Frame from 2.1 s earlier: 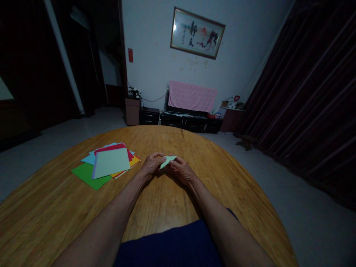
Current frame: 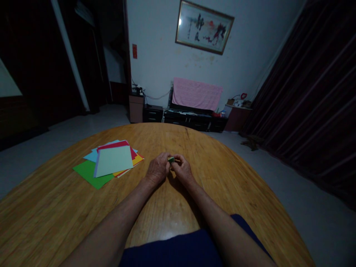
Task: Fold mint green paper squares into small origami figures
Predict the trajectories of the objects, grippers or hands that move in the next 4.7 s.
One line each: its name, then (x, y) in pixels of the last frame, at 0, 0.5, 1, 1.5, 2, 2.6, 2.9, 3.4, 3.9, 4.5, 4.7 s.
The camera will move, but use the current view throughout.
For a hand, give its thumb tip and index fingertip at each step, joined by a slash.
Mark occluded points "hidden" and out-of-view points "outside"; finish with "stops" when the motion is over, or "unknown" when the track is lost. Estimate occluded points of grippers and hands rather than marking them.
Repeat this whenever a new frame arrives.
folded mint green origami paper: (171, 159) (172, 161) (171, 160) (173, 160) (171, 162) (169, 166) (168, 165) (170, 161) (170, 161) (168, 165) (166, 164)

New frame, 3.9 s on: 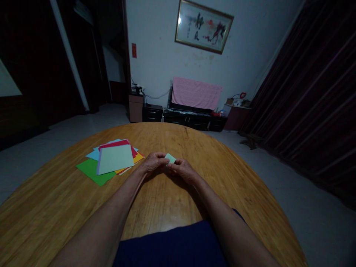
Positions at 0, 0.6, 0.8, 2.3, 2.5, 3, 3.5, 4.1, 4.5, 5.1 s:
left hand: (171, 161)/(170, 161) (170, 157)/(167, 161) (169, 157)/(165, 161) (171, 159)/(168, 163) (169, 159)/(170, 156) (170, 161)/(171, 159) (173, 159)/(171, 159) (172, 157)/(170, 153) stops
right hand: (168, 166)/(168, 167) (170, 163)/(170, 165) (169, 166)/(170, 160) (169, 163)/(170, 160) (170, 161)/(172, 159) (172, 160)/(171, 161) (172, 157)/(171, 160) (173, 157)/(172, 156) stops

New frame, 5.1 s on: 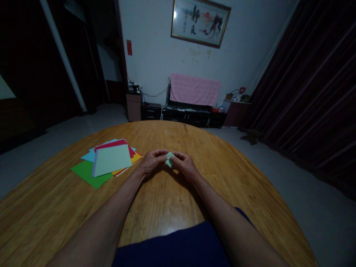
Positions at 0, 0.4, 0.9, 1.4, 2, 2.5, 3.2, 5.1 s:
folded mint green origami paper: (169, 159) (169, 159) (168, 160) (168, 162) (170, 163) (169, 165) (173, 158) (175, 167)
left hand: (170, 157)/(168, 152) (170, 158)/(169, 155) (168, 157)/(166, 157) (169, 158)/(166, 159) (171, 165)/(170, 161) (170, 161)/(170, 159) (171, 160)/(169, 158) unknown
right hand: (171, 157)/(169, 156) (171, 157)/(170, 156) (170, 159)/(169, 159) (171, 160)/(171, 163) (169, 163)/(172, 169) (170, 165)/(171, 169) (173, 160)/(171, 161) (178, 166)/(176, 169)

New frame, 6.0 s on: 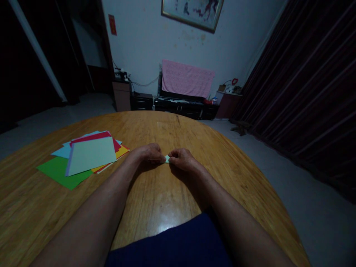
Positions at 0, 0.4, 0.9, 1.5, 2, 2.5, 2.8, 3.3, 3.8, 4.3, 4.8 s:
left hand: (163, 161)/(159, 163) (162, 161)/(159, 163) (162, 162)/(158, 163) (161, 161)/(157, 162) (161, 162)/(157, 163) (161, 161)/(158, 164) (162, 160)/(165, 159) (166, 159)/(165, 162) (168, 159)/(165, 162) (169, 160)/(165, 161) (167, 160)/(167, 157)
right hand: (172, 159)/(168, 160) (172, 160)/(168, 160) (171, 159)/(167, 160) (172, 158)/(169, 160) (172, 158)/(169, 160) (172, 159)/(170, 160) (173, 159)/(170, 159) (174, 159)/(170, 161) (173, 159)/(169, 159) (174, 160)/(173, 163) (176, 159)/(175, 163)

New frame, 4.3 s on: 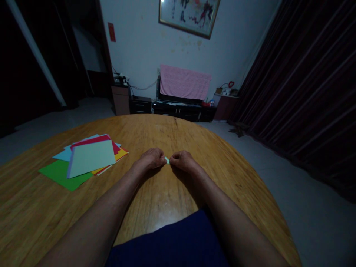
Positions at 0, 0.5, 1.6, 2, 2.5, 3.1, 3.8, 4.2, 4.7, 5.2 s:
folded mint green origami paper: (167, 160) (168, 161) (167, 154) (168, 152) (167, 152) (165, 153) (167, 150) stops
left hand: (166, 161)/(163, 163) (165, 161)/(164, 158) (169, 156)/(165, 154) (169, 153)/(167, 154) (168, 154)/(166, 154) (165, 151)/(164, 154) (167, 149)/(165, 150) (168, 148)/(166, 150) (167, 146)/(164, 150) (168, 147)/(167, 148)
right hand: (172, 162)/(171, 164) (173, 160)/(172, 165) (166, 156)/(167, 154) (167, 156)/(167, 151) (170, 153)/(167, 156) (169, 151)/(166, 155) (167, 149)/(166, 153) (165, 152)/(166, 157) (165, 152)/(166, 155) (170, 146)/(168, 143)

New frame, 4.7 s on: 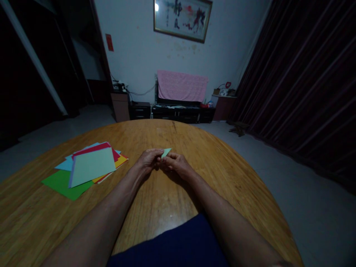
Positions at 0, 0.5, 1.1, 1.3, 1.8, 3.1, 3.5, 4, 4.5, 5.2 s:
folded mint green origami paper: (166, 153) (165, 153) (167, 152) (166, 152) (166, 151) (164, 154) (166, 152) (166, 155) (165, 156) (152, 169)
left hand: (165, 151)/(162, 155) (166, 151)/(165, 152) (169, 158)/(167, 154) (168, 157)/(166, 152) (167, 156)/(165, 153) (163, 154)/(166, 155) (164, 155)/(166, 152) (167, 155)/(166, 156) (167, 156)/(165, 157) (151, 168)/(152, 172)
right hand: (163, 157)/(164, 160) (167, 151)/(166, 148) (168, 151)/(168, 150) (167, 151)/(167, 149) (166, 152)/(165, 151) unknown

